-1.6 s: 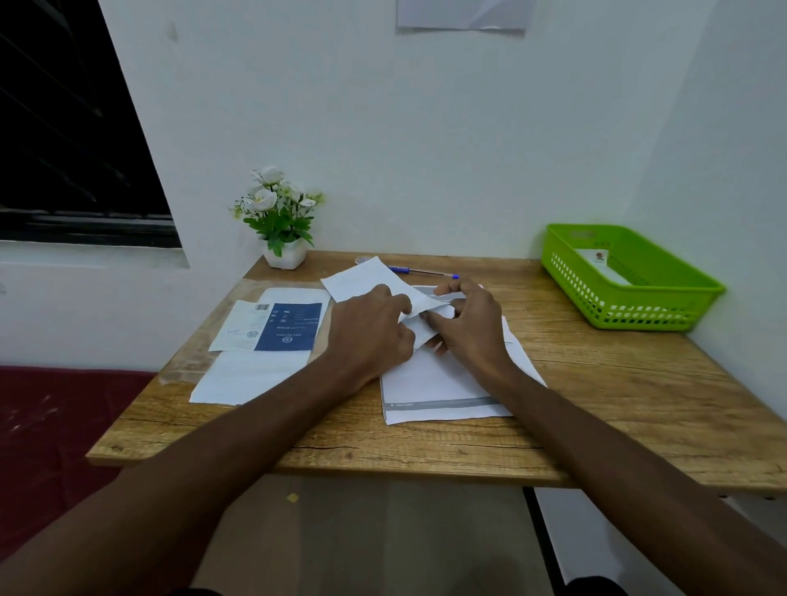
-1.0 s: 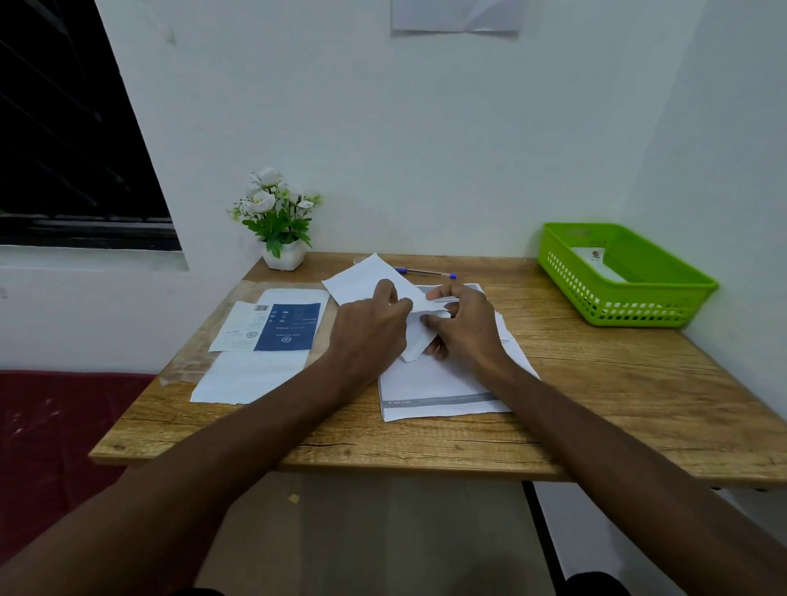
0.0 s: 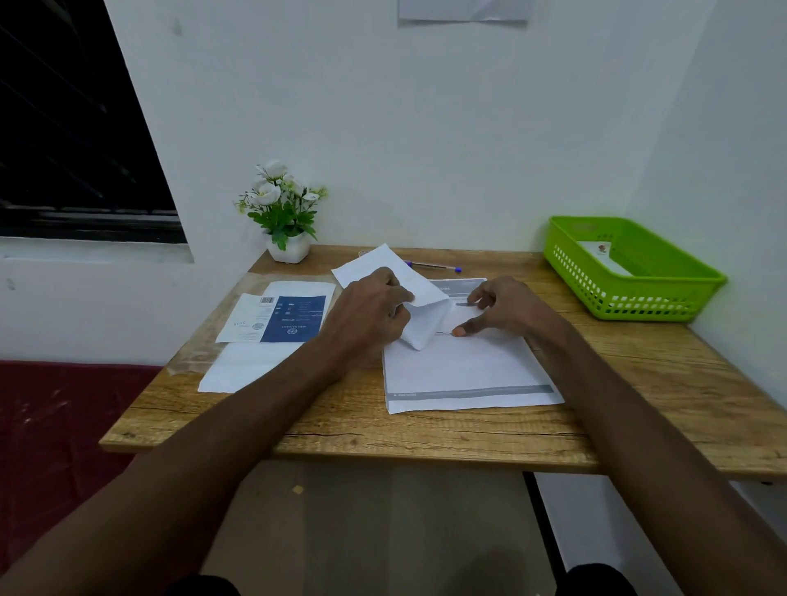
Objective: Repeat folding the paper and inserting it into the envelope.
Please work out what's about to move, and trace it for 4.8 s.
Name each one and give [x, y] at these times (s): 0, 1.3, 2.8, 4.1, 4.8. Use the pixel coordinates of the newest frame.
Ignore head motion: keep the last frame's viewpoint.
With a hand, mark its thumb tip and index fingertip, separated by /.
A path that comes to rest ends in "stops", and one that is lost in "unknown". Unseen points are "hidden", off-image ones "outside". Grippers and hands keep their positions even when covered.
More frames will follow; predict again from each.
folded white paper: [462, 318] [493, 291] [468, 355] [444, 339] [433, 323]
left hand: [400, 305]/[409, 293] [411, 305]/[421, 287] [418, 313]/[422, 299] stops
right hand: [455, 333]/[470, 306] [522, 304]/[531, 305] [494, 358]/[501, 350] [469, 364]/[465, 329] [443, 330]/[455, 307]

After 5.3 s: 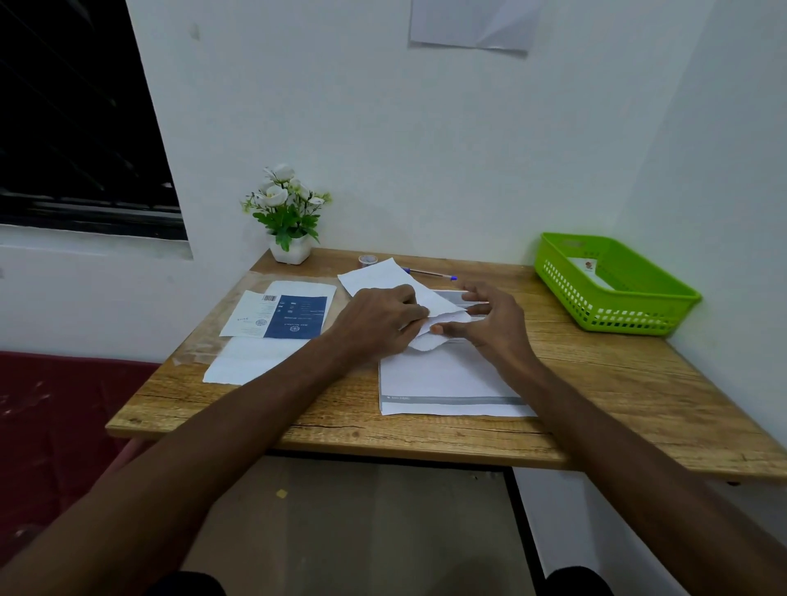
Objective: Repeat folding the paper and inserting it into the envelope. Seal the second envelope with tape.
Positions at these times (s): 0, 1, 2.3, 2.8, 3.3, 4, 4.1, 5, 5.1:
white envelope: [401, 291] [413, 297] [413, 307] [413, 307] [415, 291] [410, 246] [421, 259] [451, 337] [442, 334]
left hand: [422, 315]/[425, 309] [418, 316]/[420, 307] [412, 348]/[409, 342] [403, 343]/[409, 340] [409, 325]/[415, 311] [338, 227]/[333, 221] [340, 235]/[337, 235] [383, 316]/[368, 323] [382, 316]/[368, 321]
right hand: [432, 327]/[460, 288] [438, 325]/[444, 305] [448, 340]/[451, 336] [454, 340]/[453, 334] [463, 307]/[457, 306] [452, 238]/[451, 227] [456, 237]/[452, 227] [408, 279]/[398, 274] [388, 270]/[380, 264]

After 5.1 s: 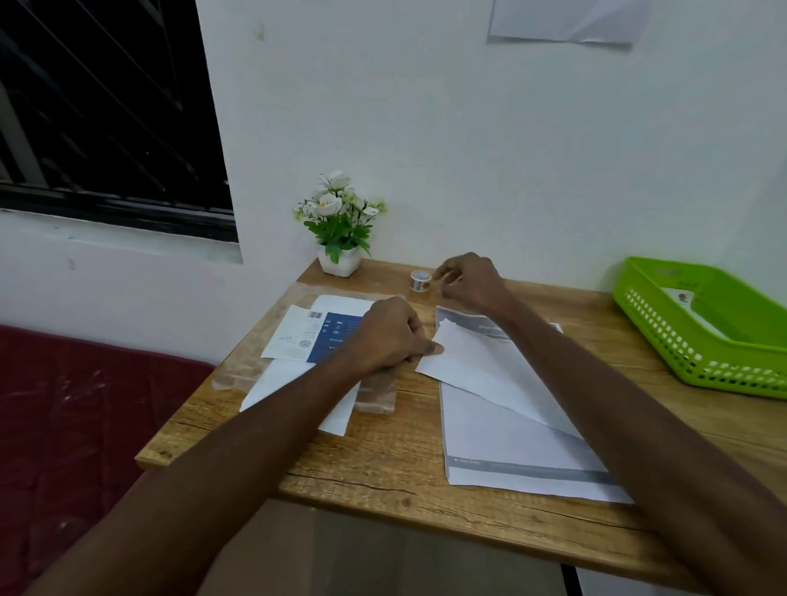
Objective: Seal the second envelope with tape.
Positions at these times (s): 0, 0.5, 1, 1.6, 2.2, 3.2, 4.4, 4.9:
small tape roll: [421, 281] [416, 277] [455, 320] [462, 328] stops
left hand: [438, 346]/[421, 351] [409, 295]/[405, 289] [452, 316]/[452, 305] [457, 329]/[453, 313] [455, 327]/[448, 313] [454, 326]/[449, 315] [450, 327]/[445, 321] [454, 326]/[457, 311]
right hand: [445, 292]/[436, 285] [414, 286]/[419, 283] [459, 337]/[452, 320] [461, 346]/[462, 334] [463, 347]/[459, 328] [463, 349]/[459, 330] [454, 351]/[462, 343] [458, 353]/[461, 339]

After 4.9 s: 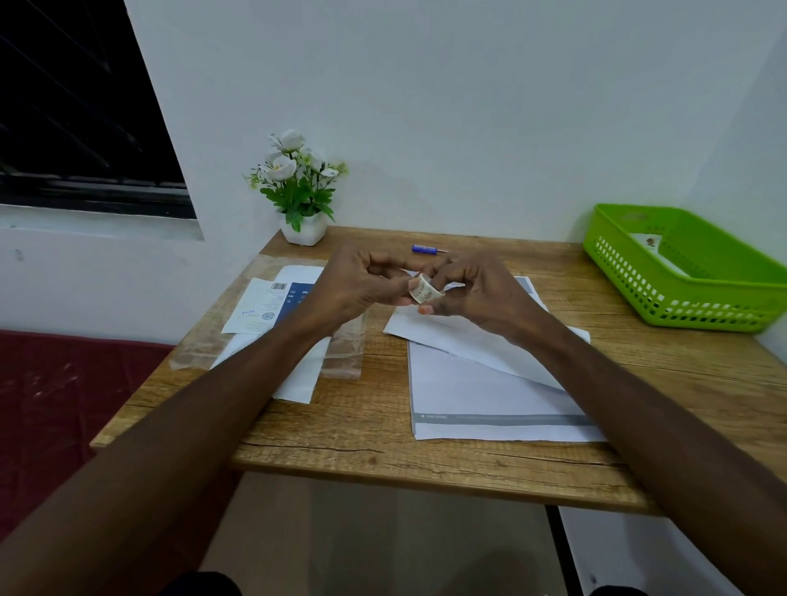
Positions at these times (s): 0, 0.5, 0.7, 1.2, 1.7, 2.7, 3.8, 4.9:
left hand: [418, 284]/[420, 269] [414, 285]/[418, 272] [417, 292]/[420, 280] [415, 295]/[416, 287] [418, 288]/[417, 289] [417, 271]/[415, 257] [412, 274]/[422, 265] [407, 276]/[403, 278]
right hand: [424, 312]/[427, 298] [430, 306]/[424, 293] [426, 310]/[426, 298] [422, 308]/[428, 286] [421, 302]/[430, 275] [423, 286]/[427, 276] [424, 288]/[428, 276] [416, 294]/[424, 274]

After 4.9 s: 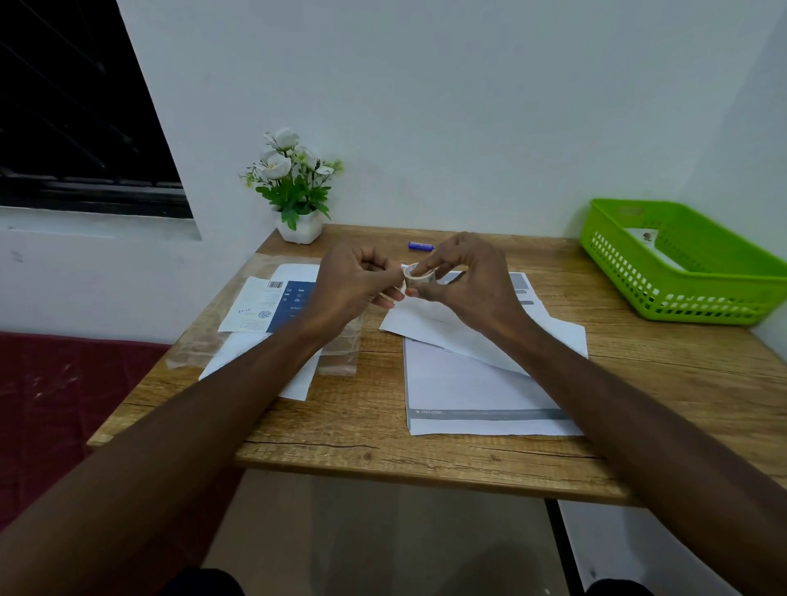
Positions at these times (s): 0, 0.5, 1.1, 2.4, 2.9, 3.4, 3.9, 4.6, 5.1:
small tape roll: [418, 276] [417, 272] [424, 267] [424, 266] [423, 261] [427, 263] [430, 260] [433, 255] [436, 251]
left hand: [401, 272]/[398, 275] [395, 272]/[398, 280] [410, 266]/[407, 262] [406, 258]/[408, 262] [406, 258]/[406, 262] [409, 259]/[417, 264] [411, 262]/[424, 268] [412, 256]/[420, 260] [410, 253]/[418, 258]
right hand: [411, 290]/[419, 270] [414, 286]/[422, 273] [417, 280]/[426, 269] [423, 271]/[435, 267] [417, 276]/[433, 266] [425, 269]/[435, 259] [433, 265]/[429, 255] [433, 261]/[429, 254] [442, 254]/[429, 252]

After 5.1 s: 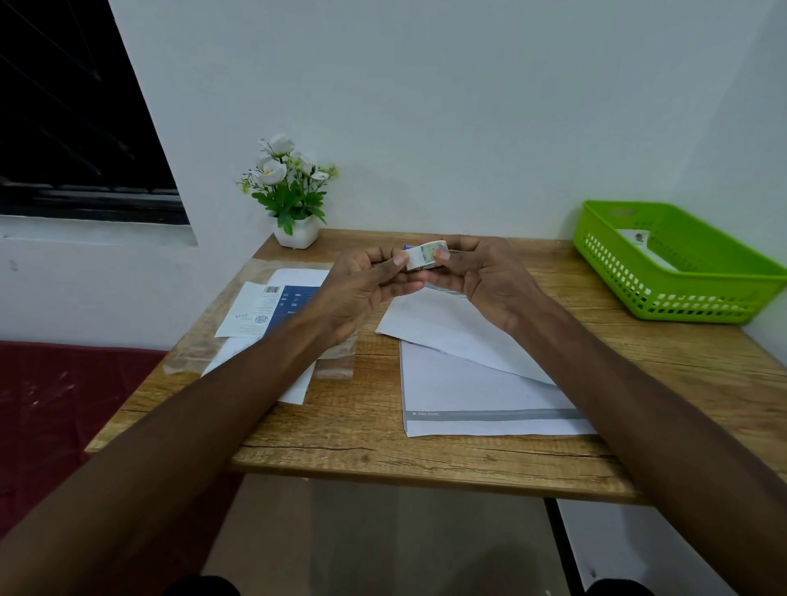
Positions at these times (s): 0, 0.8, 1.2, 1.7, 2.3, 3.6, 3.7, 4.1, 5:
small tape roll: [430, 254] [437, 253] [440, 249] [437, 256] [432, 273] [447, 286] [451, 296] [450, 294] [441, 286]
left hand: [405, 256]/[413, 262] [404, 255]/[411, 259] [403, 252]/[407, 256] [398, 260]/[416, 250] [414, 281]/[409, 277] [420, 291]/[421, 288] [421, 293]/[423, 290] [424, 288]/[423, 287] [413, 273]/[417, 273]
right hand: [436, 257]/[424, 255] [444, 256]/[425, 254] [448, 254]/[427, 253] [443, 260]/[440, 254] [422, 283]/[427, 272] [442, 283]/[427, 280] [442, 289]/[431, 288] [435, 288]/[428, 287] [427, 269]/[421, 271]

